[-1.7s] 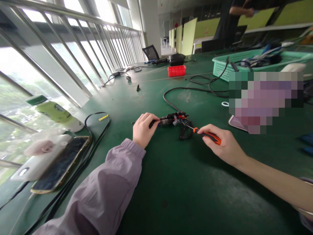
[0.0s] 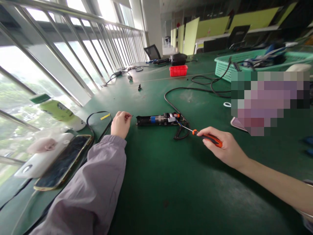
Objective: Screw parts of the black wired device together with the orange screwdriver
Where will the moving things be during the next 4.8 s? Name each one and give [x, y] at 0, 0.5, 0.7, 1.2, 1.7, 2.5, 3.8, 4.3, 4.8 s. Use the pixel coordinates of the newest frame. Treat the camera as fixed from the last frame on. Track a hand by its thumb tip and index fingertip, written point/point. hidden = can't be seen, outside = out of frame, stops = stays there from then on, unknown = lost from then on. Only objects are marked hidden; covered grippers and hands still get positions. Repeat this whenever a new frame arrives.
orange and black screwdriver: [205, 136] [204, 138] [204, 139] [204, 139] [204, 139] [204, 139] [204, 139] [202, 139] [214, 133]
left hand: [130, 117]/[132, 117] [165, 121]/[167, 122] [165, 122]/[166, 122] [166, 122]/[166, 122] [166, 121]/[166, 122] [167, 121]/[167, 123] [175, 122]/[177, 123] [173, 122]/[175, 123] [168, 124]/[168, 114]
right hand: [204, 140]/[199, 138] [204, 144]/[198, 142] [203, 144]/[198, 142] [204, 144]/[198, 141] [204, 144]/[197, 141] [203, 144]/[197, 141] [204, 145]/[198, 142] [204, 144]/[197, 141] [212, 137]/[208, 134]

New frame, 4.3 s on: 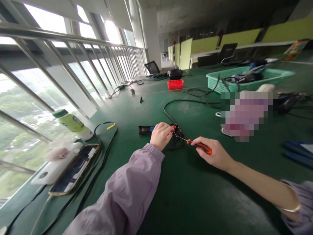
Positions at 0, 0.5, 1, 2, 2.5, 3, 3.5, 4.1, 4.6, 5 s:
orange and black screwdriver: [197, 145] [205, 139] [195, 132] [197, 139] [196, 138] [196, 138] [194, 141] stops
left hand: [173, 131]/[175, 132] [168, 133]/[168, 124] [166, 133]/[161, 129] stops
right hand: [198, 149]/[193, 147] [204, 143]/[200, 140] [194, 132]/[193, 132] [194, 140]/[194, 139] [194, 142]/[197, 133] [193, 142]/[198, 132] [195, 146]/[195, 133] [196, 145]/[197, 134] [194, 145]/[197, 134] [193, 145]/[197, 134]

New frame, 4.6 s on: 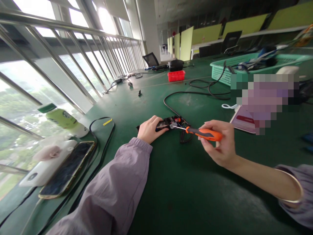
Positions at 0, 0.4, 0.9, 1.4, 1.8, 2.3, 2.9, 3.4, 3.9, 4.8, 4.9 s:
orange and black screwdriver: [200, 133] [200, 133] [200, 134] [202, 138] [200, 135] [199, 133] [199, 140] [199, 138] [198, 134] [198, 136] [200, 140]
right hand: [200, 140]/[205, 126] [199, 140]/[204, 126] [198, 141]/[203, 129] [198, 140]/[200, 130] [201, 141]/[203, 128] [200, 142]/[204, 128] [196, 146]/[197, 134] [197, 144]/[197, 131] [199, 143]/[202, 128] [199, 144]/[200, 131] [197, 144]/[196, 135]

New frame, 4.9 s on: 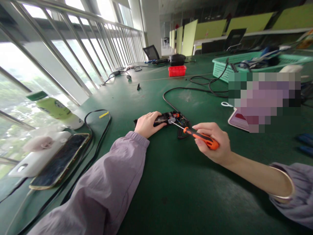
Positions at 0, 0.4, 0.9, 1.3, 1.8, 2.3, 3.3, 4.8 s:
right hand: [194, 139]/[194, 130] [194, 140]/[193, 131] [195, 138]/[197, 127] [192, 137]/[193, 129] [194, 136]/[195, 131] [193, 136]/[196, 130] [195, 135]/[196, 133] [193, 133]/[196, 128]

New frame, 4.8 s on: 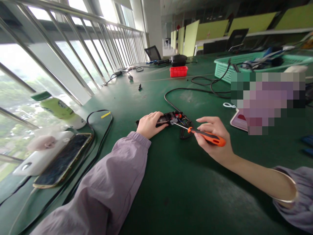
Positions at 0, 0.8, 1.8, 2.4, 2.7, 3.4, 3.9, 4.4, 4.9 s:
orange and black screwdriver: [202, 134] [208, 128] [205, 136] [207, 138] [206, 135] [206, 132] [205, 136] [203, 141] [205, 136]
right hand: [195, 134]/[198, 129] [211, 130]/[216, 121] [205, 141]/[209, 133] [207, 138]/[205, 133] [206, 140]/[211, 129] [207, 139]/[212, 127] [205, 141]/[207, 130] [201, 145]/[201, 137] [205, 142]/[207, 128]

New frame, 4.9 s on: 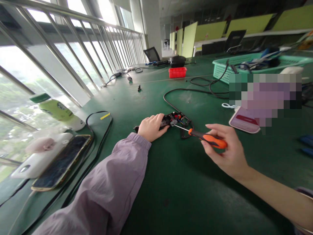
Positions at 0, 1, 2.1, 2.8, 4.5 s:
orange and black screwdriver: [204, 137] [203, 141] [208, 133] [208, 132] hidden
right hand: [204, 142]/[206, 128] [201, 144]/[199, 140] [215, 126]/[220, 147] [212, 127]/[220, 147] unknown

